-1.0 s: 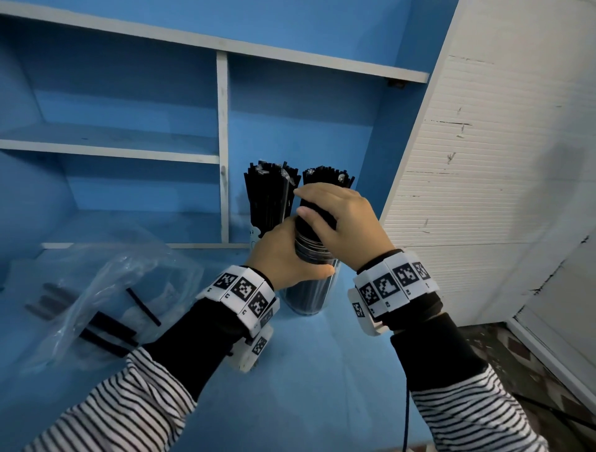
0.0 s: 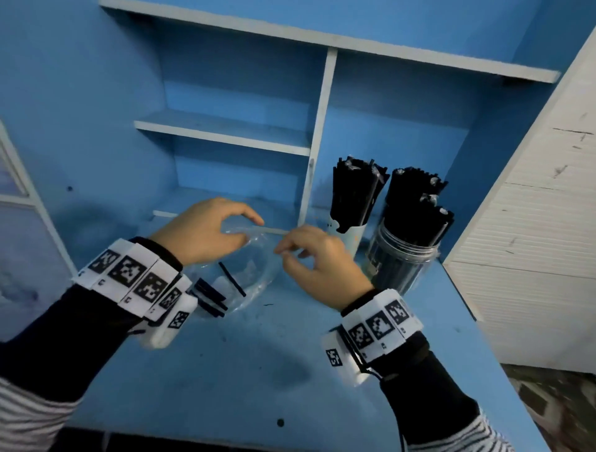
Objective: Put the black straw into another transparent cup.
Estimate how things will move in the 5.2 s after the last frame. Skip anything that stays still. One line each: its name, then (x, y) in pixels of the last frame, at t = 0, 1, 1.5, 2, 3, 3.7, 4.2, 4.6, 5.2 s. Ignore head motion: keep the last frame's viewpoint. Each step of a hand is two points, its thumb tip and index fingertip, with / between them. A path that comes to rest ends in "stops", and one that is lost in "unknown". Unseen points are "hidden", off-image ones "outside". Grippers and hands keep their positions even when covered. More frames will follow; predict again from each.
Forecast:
clear plastic jar of black straws: (398, 262) (398, 262) (398, 262) (398, 262) (398, 262) (398, 262) (389, 276) (391, 280) (390, 282)
clear plastic bag: (237, 268) (238, 255) (239, 254) (209, 266) stops
bunch of black straws: (210, 293) (213, 293) (222, 279) (268, 247) (323, 256) (375, 233) (499, 157) (487, 151) (465, 182)
left hand: (252, 238)/(267, 225) (216, 244)/(238, 226) (215, 243)/(237, 226) (265, 260)/(280, 224) (329, 266)/(325, 287) (376, 288)/(370, 282) (424, 265)/(392, 206) (421, 266)/(401, 216) (426, 268)/(402, 218)
right hand: (285, 253)/(276, 252) (206, 305)/(196, 288) (221, 286)/(209, 282) (288, 249)/(278, 257) (307, 226)/(303, 209) (329, 239)/(339, 249) (440, 148)/(453, 177) (433, 151)/(446, 174) (429, 152)/(482, 102)

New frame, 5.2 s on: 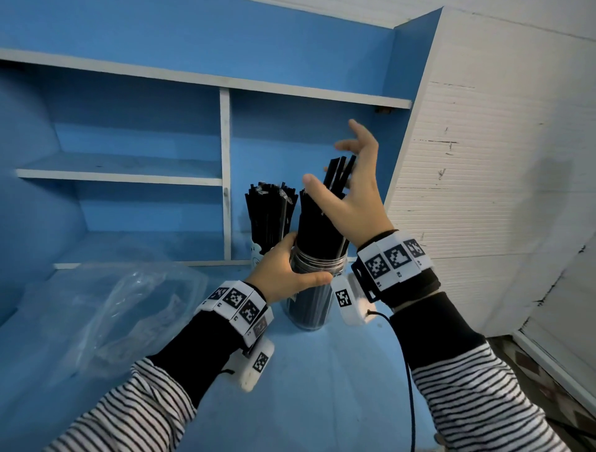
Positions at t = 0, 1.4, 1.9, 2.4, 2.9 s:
clear plastic jar of black straws: (313, 294) (313, 294) (346, 286) (356, 255) (351, 250)
dark transparent jar of black straws: (307, 230) (307, 230) (307, 230) (316, 245) (314, 245)
left hand: (333, 276)/(311, 234) (325, 280)/(316, 239) (325, 248)/(302, 227) (331, 240)/(301, 218) (328, 241)/(298, 218)
right hand: (309, 175)/(344, 131) (321, 243)/(352, 198) (347, 252)/(364, 227) (359, 222)/(373, 211) (354, 219)/(367, 210)

